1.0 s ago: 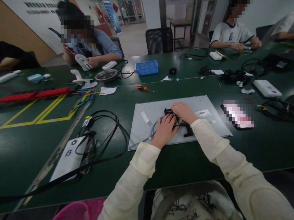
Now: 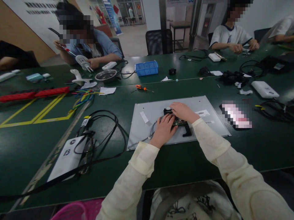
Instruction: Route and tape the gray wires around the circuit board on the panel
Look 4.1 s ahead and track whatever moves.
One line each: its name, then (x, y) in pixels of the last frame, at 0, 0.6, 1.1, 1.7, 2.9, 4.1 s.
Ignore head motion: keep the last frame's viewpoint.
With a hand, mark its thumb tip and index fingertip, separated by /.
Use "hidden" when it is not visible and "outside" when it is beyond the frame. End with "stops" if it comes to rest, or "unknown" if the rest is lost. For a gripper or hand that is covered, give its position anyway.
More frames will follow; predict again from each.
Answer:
short white tape piece: (198, 113) (197, 114) (194, 115) (190, 118) (190, 118) (190, 121)
left hand: (177, 126)/(176, 117) (177, 126)/(176, 117) (177, 126)/(177, 117) (188, 128)/(190, 119) (150, 112)/(148, 104) (145, 116)/(148, 114)
right hand: (173, 109)/(169, 108) (200, 114)/(197, 110) (196, 114)/(195, 113) (189, 118)/(189, 118) (192, 115)/(188, 113) (190, 118)/(185, 116)

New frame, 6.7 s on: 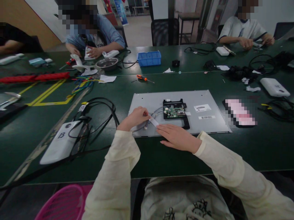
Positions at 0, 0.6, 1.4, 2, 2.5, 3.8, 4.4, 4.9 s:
long white tape strip: (154, 122) (153, 119) (151, 116) (152, 113) (148, 106) stops
small white tape square: (168, 100) (168, 100) (168, 100) (168, 100) (166, 95) (167, 93) (169, 95) (169, 95)
short white tape piece: (188, 114) (188, 114) (187, 113) (193, 111) hidden hidden (193, 110) (194, 111)
left hand: (150, 117)/(148, 117) (151, 113)/(151, 112) (149, 116)/(151, 117) (155, 113)/(156, 114) (169, 99)/(166, 97) (169, 96)/(167, 92) (173, 116)/(171, 104) (172, 118)/(169, 107)
right hand: (161, 143)/(156, 133) (168, 130)/(162, 123) (189, 115)/(187, 112) (197, 109)/(196, 108) (181, 116)/(178, 112) (182, 116)/(177, 112) (197, 106)/(196, 103) (194, 111)/(193, 110)

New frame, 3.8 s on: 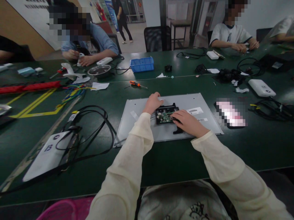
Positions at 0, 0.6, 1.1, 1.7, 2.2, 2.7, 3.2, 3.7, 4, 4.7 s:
small white tape square: (160, 98) (162, 101) (162, 101) (162, 101) (162, 101) (162, 101) (162, 101) (161, 100) (162, 99) (161, 104)
short white tape piece: hidden (186, 114) (187, 115) (182, 116) (181, 115) (180, 116) (181, 116) hidden hidden hidden
left hand: (162, 101)/(160, 97) (167, 122)/(164, 110) (166, 124)/(162, 112) (166, 124)/(164, 113) (180, 126)/(182, 118) (179, 125)/(181, 119) (173, 115)/(175, 108) (161, 101)/(163, 99) (161, 101)/(162, 99) (159, 104)/(160, 104)
right hand: (175, 121)/(170, 117) (190, 110)/(189, 107) (187, 116)/(186, 114) (183, 114)/(181, 115) (182, 116)/(179, 112) (182, 117)/(180, 117) (182, 114)/(179, 114) (179, 116)/(176, 117) stops

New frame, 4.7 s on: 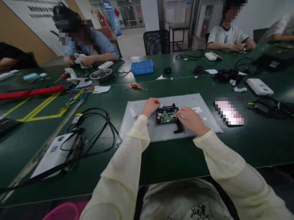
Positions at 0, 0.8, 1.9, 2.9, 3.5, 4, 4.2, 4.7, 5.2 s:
long white tape strip: (132, 112) (132, 112) (138, 118) (147, 123) stops
left hand: (159, 105)/(160, 105) (162, 107)/(163, 107) (135, 117)/(136, 118) (145, 125)/(146, 118) (147, 128)/(148, 121) (146, 125)/(147, 123) (146, 125)/(147, 122) (144, 124)/(146, 122) (148, 125)/(145, 121)
right hand: (179, 116)/(176, 116) (179, 116)/(177, 117) (178, 117)/(175, 117) (169, 125)/(164, 124) (155, 144)/(148, 132) (154, 142)/(149, 133) (152, 144)/(148, 133) (153, 148)/(149, 134) (153, 148)/(150, 135)

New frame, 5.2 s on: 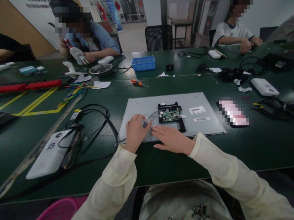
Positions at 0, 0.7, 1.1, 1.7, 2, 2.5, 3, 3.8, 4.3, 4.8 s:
long white tape strip: (149, 122) (150, 124) (150, 124) (145, 117) (146, 114) (141, 113) stops
small white tape square: (163, 105) (163, 105) (163, 105) (163, 105) (163, 105) (163, 105) (160, 100) (165, 100) stops
short white tape piece: (183, 116) (183, 116) (183, 116) (184, 115) (186, 114) (191, 111) stops
left hand: (149, 123)/(146, 119) (146, 122)/(145, 120) (145, 120)/(145, 120) (153, 127)/(156, 125) (148, 123)/(149, 123) (146, 120)/(146, 118) (162, 102)/(161, 99) (165, 100)/(167, 101) (162, 99)/(164, 97) (154, 112)/(154, 107)
right hand: (154, 147)/(151, 133) (155, 149)/(152, 136) (157, 146)/(153, 136) (185, 119)/(183, 114) (187, 115)/(186, 115) (200, 112)/(194, 111) (176, 123)/(170, 117) (176, 123)/(169, 116) (176, 123)/(170, 117) (189, 111)/(186, 106)

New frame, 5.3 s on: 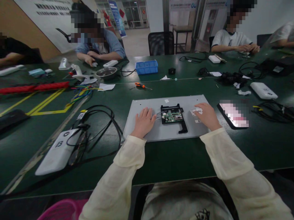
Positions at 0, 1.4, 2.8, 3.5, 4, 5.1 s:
left hand: (155, 116)/(153, 109) (168, 124)/(169, 115) stops
right hand: (195, 112)/(193, 107) (194, 112)/(193, 111) (166, 102)/(166, 103) (167, 102)/(167, 103) (167, 106)/(168, 107) (190, 106)/(186, 104)

